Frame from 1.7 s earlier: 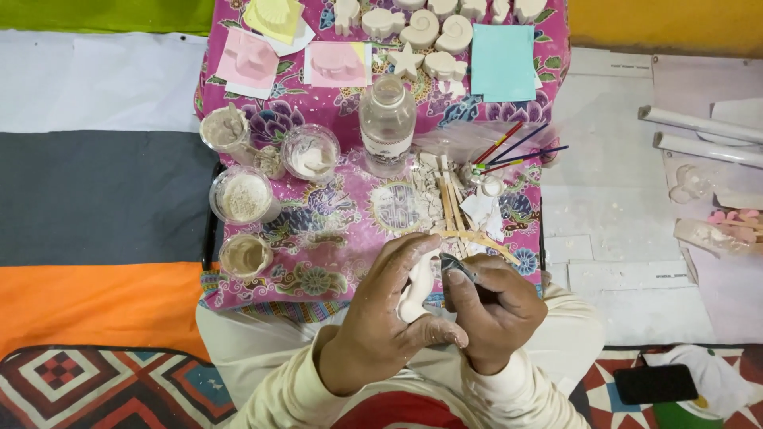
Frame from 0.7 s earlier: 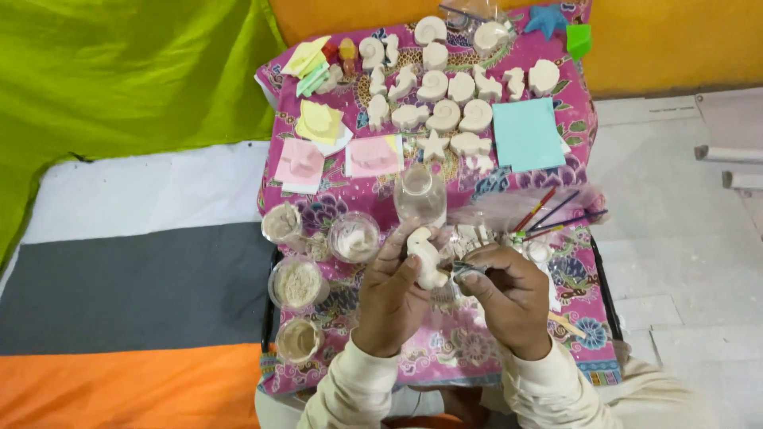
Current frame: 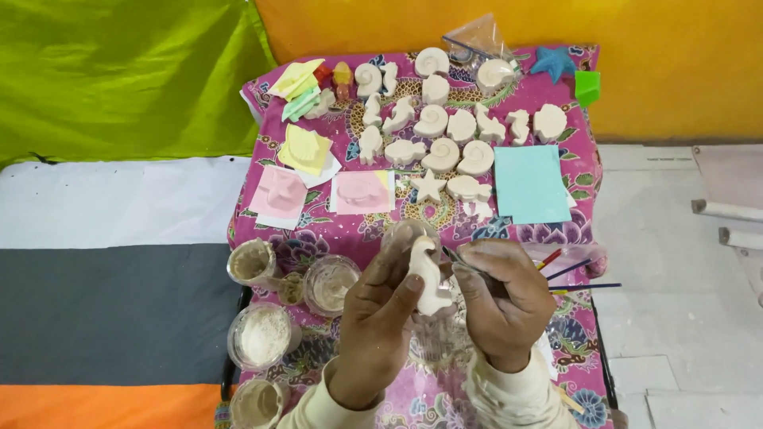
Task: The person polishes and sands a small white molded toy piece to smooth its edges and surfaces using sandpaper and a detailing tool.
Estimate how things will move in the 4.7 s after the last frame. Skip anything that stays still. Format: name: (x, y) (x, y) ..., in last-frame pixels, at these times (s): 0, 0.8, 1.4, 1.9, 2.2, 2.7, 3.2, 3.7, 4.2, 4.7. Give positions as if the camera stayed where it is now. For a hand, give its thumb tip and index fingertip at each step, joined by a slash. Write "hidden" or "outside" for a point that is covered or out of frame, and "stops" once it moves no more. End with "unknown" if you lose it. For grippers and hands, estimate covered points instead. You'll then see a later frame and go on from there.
white plaster seahorse: (427, 276) (437, 287) (441, 303) (433, 313) (434, 316) (435, 319) (435, 309) (421, 310) (422, 306) (419, 303)
folded dark sandpaper: (463, 262) (475, 252) (470, 267) (456, 277) (451, 278) (450, 274) (478, 263) (454, 271) (456, 278) (450, 284)
left hand: (418, 283)/(412, 230) (420, 285)/(438, 240) (434, 311)/(435, 255) (422, 302)/(427, 263) (423, 301)/(429, 265) (425, 303)/(431, 269) (418, 304)/(428, 254) (404, 294)/(426, 258) (413, 295)/(423, 257) (409, 290)/(419, 254)
right hand: (453, 268)/(464, 255) (475, 260)/(478, 247) (463, 277)/(478, 269) (448, 285)/(462, 285) (441, 288)/(455, 283) (446, 288)/(463, 289) (478, 271)/(494, 267) (450, 283)/(452, 261) (449, 288)/(458, 249) (446, 282)/(451, 264)

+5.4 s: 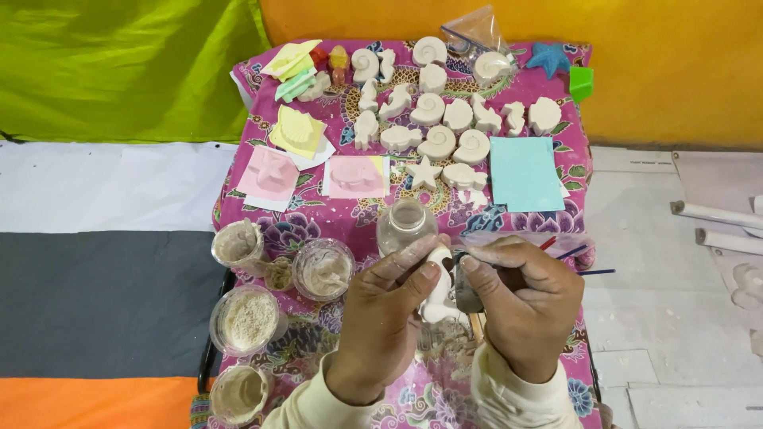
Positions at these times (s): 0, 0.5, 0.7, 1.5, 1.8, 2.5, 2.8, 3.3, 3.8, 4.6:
white plaster seahorse: (439, 288) (441, 291) (440, 291) (445, 293) (446, 290) (445, 291) (444, 291) (432, 285) (429, 297) (437, 305)
folded dark sandpaper: (467, 279) (469, 280) (469, 280) (463, 266) (464, 264) (474, 270) (483, 263) (486, 262) (469, 273) (460, 275)
left hand: (432, 275)/(436, 239) (434, 275)/(443, 242) (434, 273)/(443, 243) (438, 277)/(443, 247) (440, 277)/(439, 241) (431, 272)/(441, 245) (430, 269)/(444, 244) (414, 253)/(436, 227) (415, 263)/(441, 242) (428, 280)/(457, 254)
right hand: (466, 266)/(473, 254) (469, 268)/(473, 256) (470, 267)/(479, 256) (458, 270)/(467, 261) (463, 272)/(470, 260) (471, 262)/(479, 247) (485, 255)/(490, 241) (474, 276)/(481, 241) (465, 284)/(472, 281) (454, 284)/(465, 282)

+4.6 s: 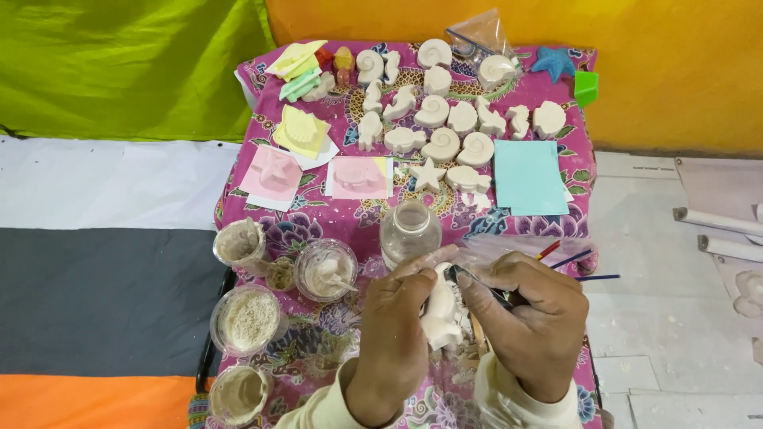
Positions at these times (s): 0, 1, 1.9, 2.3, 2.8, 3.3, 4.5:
white plaster seahorse: (441, 307) (459, 293) (469, 304) (470, 309) (466, 308) (456, 300) (468, 301)
folded dark sandpaper: (465, 278) (483, 265) (470, 267) (473, 271) (525, 265) (472, 275) (478, 268)
left hand: (433, 282)/(462, 256) (435, 269)/(447, 237) (446, 279)/(457, 253) (449, 284)/(459, 258) (445, 283)/(458, 257) (434, 273)/(456, 250) (455, 284)/(459, 255)
right hand: (459, 287)/(470, 286) (483, 276)/(488, 256) (477, 280)/(484, 271) (480, 286)/(488, 279) (536, 264)/(558, 262) (478, 293)/(482, 271) (484, 285)/(494, 274)

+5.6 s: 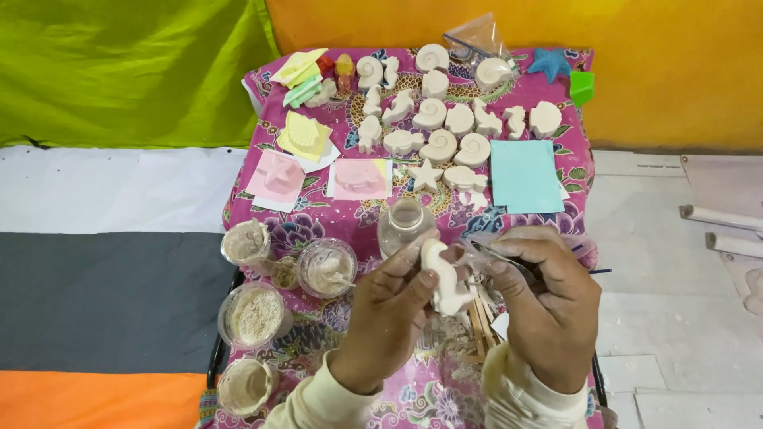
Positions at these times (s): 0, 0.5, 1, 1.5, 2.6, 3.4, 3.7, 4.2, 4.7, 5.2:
white plaster seahorse: (444, 278) (448, 279) (451, 285) (452, 292) (441, 278) (434, 263) (434, 264) (429, 259) (435, 266) (438, 273)
folded dark sandpaper: (495, 255) (476, 257) (465, 257) (476, 251) (447, 249) (461, 239) (459, 244) (493, 222) (458, 246) (450, 251)
left hand: (432, 278)/(439, 232) (439, 292)/(443, 238) (444, 295)/(451, 248) (446, 300)/(457, 259) (435, 277)/(444, 240) (445, 292)/(437, 241) (443, 292)/(432, 239) (436, 288)/(427, 238) (443, 295)/(419, 234) (446, 301)/(420, 245)
right hand: (491, 270)/(493, 252) (489, 269)/(499, 255) (479, 267)/(481, 248) (487, 263)/(493, 246) (457, 254)/(458, 241) (471, 247)/(473, 234) (467, 251)/(469, 238) (498, 228)/(507, 211) (470, 252)/(472, 239) (461, 260)/(465, 245)

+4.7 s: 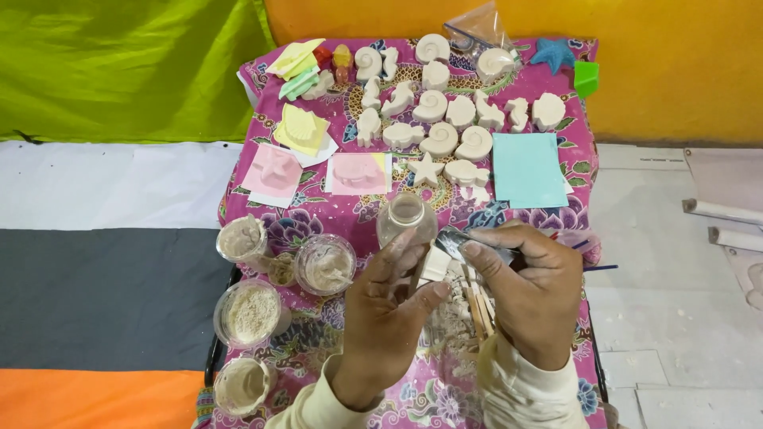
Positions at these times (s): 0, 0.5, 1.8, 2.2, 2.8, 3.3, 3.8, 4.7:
white plaster seahorse: (435, 265) (438, 272) (436, 277) (437, 278) (426, 273) (434, 272) (428, 280) (433, 278)
folded dark sandpaper: (459, 244) (450, 249) (444, 259) (450, 256) (502, 225) (459, 253) (453, 261) (448, 258)
left hand: (443, 294)/(419, 232) (447, 300)/(420, 243) (444, 295)/(422, 249) (448, 302)/(421, 246) (441, 297)/(413, 239) (446, 299)/(417, 241) (449, 299)/(420, 265) (447, 297)/(431, 265)
right hand: (471, 250)/(474, 237) (462, 258)/(466, 243) (454, 268)/(453, 252) (461, 263)/(462, 247) (512, 234)/(524, 208) (473, 257)/(471, 242) (463, 268)/(467, 255) (457, 263)/(461, 250)

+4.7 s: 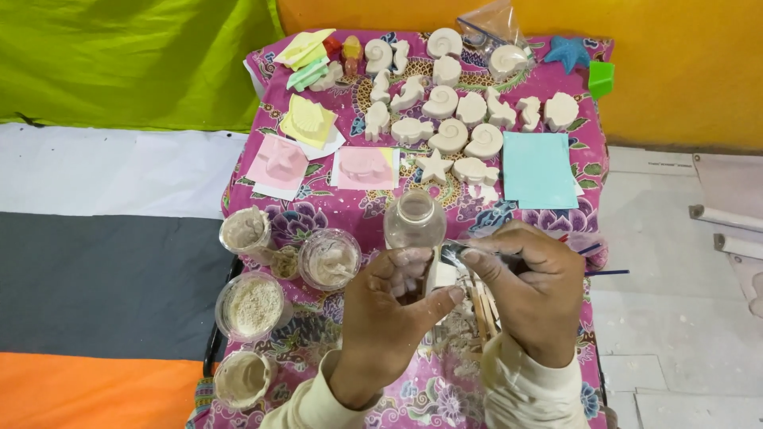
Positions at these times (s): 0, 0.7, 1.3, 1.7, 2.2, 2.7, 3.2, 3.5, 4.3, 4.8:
white plaster seahorse: (441, 275) (440, 279) (420, 279) (420, 279) (435, 262) (420, 280) (420, 285) (423, 271) (426, 270) (432, 271)
folded dark sandpaper: (457, 255) (451, 268) (449, 270) (448, 272) (536, 214) (470, 255) (455, 260) (495, 225) (468, 248) (450, 250)
left hand: (455, 295)/(439, 261) (453, 297)/(440, 264) (448, 293)/(430, 257) (447, 297)/(432, 258) (443, 294)/(437, 238) (443, 291)/(408, 237) (441, 296)/(411, 236) (444, 290)/(405, 235) (409, 273)/(427, 235) (423, 272)/(432, 229)
right hand: (465, 261)/(470, 247) (459, 274)/(463, 262) (460, 272)/(461, 260) (456, 275)/(454, 260) (538, 222)/(546, 205) (483, 267)/(488, 248) (461, 270)/(462, 256) (503, 236)/(511, 223) (473, 256)/(480, 241) (454, 252)/(458, 245)

